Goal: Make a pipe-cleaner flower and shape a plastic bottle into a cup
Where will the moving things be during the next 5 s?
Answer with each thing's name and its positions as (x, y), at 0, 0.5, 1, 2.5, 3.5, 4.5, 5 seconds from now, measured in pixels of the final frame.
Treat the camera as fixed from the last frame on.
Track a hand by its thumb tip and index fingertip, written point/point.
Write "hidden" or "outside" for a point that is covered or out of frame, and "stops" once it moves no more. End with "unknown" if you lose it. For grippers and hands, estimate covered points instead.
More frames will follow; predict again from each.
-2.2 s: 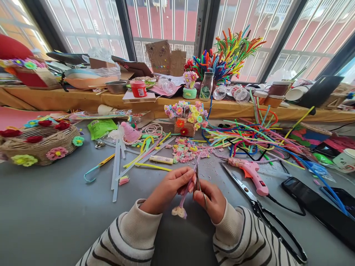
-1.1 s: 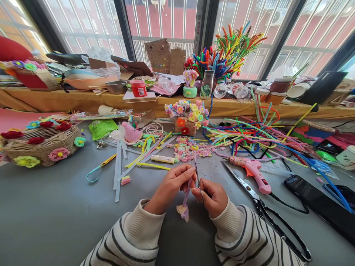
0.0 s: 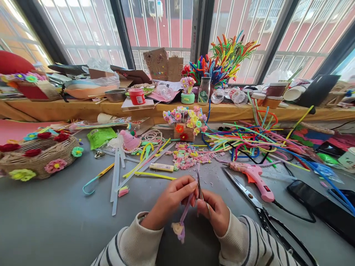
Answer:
small metal scissors: (200, 190) (199, 191) (200, 190) (199, 191) (201, 191) (202, 192) (206, 184)
right hand: (196, 202)/(201, 212) (198, 200)/(196, 212) (200, 201)/(193, 211) (195, 199)/(205, 211) (197, 199)/(202, 209) (196, 196)/(206, 208) (205, 191)/(202, 205)

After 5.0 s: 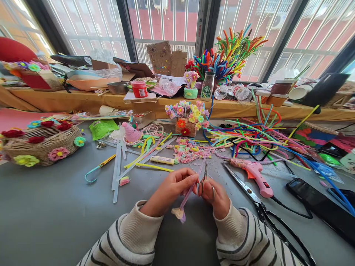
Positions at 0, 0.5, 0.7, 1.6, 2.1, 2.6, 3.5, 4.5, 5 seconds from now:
purple and cream pipe-cleaner flower: (181, 208) (179, 205) (181, 201) (178, 191) (184, 199) (184, 201) (183, 199) (186, 203) (183, 204)
small metal scissors: (206, 177) (199, 184) (202, 181) (199, 181) (198, 183) stops
left hand: (199, 176)/(198, 185) (196, 175)/(192, 182) (196, 175)/(195, 181) (190, 168)/(192, 175) (194, 174)/(193, 183) (195, 175)/(194, 183) (193, 172)/(190, 181) (196, 175)/(192, 182) (195, 176)/(190, 183)
right hand: (204, 183)/(200, 197) (194, 188)/(203, 200) (197, 184)/(206, 198) (196, 190)/(195, 199) (192, 191)/(201, 202) (195, 189)/(201, 202) stops

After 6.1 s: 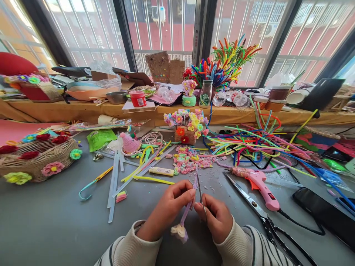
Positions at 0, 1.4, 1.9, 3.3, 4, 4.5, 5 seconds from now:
small metal scissors: (201, 198) (202, 200) (201, 200) (206, 193) (204, 197) (200, 200) (201, 202)
right hand: (194, 205)/(206, 216) (194, 207)/(209, 217) (194, 209)/(206, 219) (202, 204)/(202, 213) (197, 203)/(208, 214) (196, 213)/(200, 219) (193, 207)/(208, 217)

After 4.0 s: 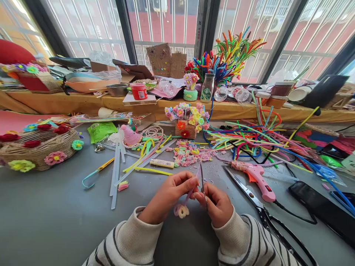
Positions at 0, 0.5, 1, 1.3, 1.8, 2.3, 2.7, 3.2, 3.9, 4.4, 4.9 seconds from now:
purple and cream pipe-cleaner flower: (183, 205) (181, 207) (181, 207) (182, 213) (184, 213) (185, 216) (191, 206) (184, 201) stops
small metal scissors: (203, 188) (199, 190) (200, 192) (200, 191) (200, 192) (202, 188) (209, 183) (199, 190) stops
right hand: (196, 193)/(207, 204) (195, 201)/(199, 207) (192, 196)/(207, 206) (194, 202)/(201, 209) (193, 198)/(206, 208) (198, 196)/(204, 207) (204, 187)/(208, 201) (193, 203)/(201, 210) (192, 202)/(203, 210) (193, 201)/(203, 209) (192, 199)/(205, 210)

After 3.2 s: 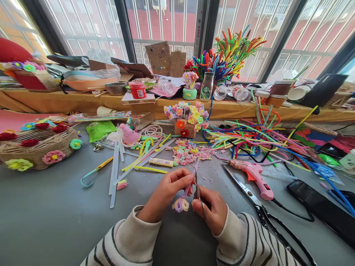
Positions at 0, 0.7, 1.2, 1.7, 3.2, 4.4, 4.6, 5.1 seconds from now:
purple and cream pipe-cleaner flower: (183, 199) (185, 201) (184, 200) (185, 201) (181, 198) (187, 206) (187, 204) (181, 202)
left hand: (193, 177)/(192, 185) (195, 178)/(192, 185) (194, 178)/(191, 185) (195, 179)/(191, 187) (191, 174)/(191, 185) (197, 183)/(192, 190) (196, 182)/(193, 187) (195, 179)/(188, 184)
right hand: (191, 201)/(199, 209) (191, 200)/(202, 208) (192, 200)/(201, 208) (191, 197)/(203, 208) (192, 195)/(200, 209) (193, 196)/(202, 208) stops

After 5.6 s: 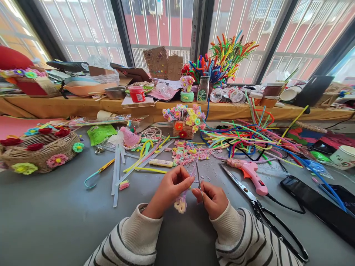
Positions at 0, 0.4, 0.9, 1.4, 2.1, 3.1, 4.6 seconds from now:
purple and cream pipe-cleaner flower: (181, 200) (182, 202) (189, 201) (186, 204) (193, 197) (187, 198) (188, 200)
left hand: (195, 178)/(188, 182) (196, 181)/(188, 183) (194, 176)/(195, 183) (197, 180)/(192, 186) (198, 182)/(196, 186) (194, 178)/(192, 183) (194, 181)/(190, 185)
right hand: (193, 190)/(204, 201) (192, 190)/(203, 202) (194, 188)/(202, 201) (195, 192)/(200, 204) (197, 184)/(202, 198) (192, 194)/(201, 204) (192, 192)/(203, 204)

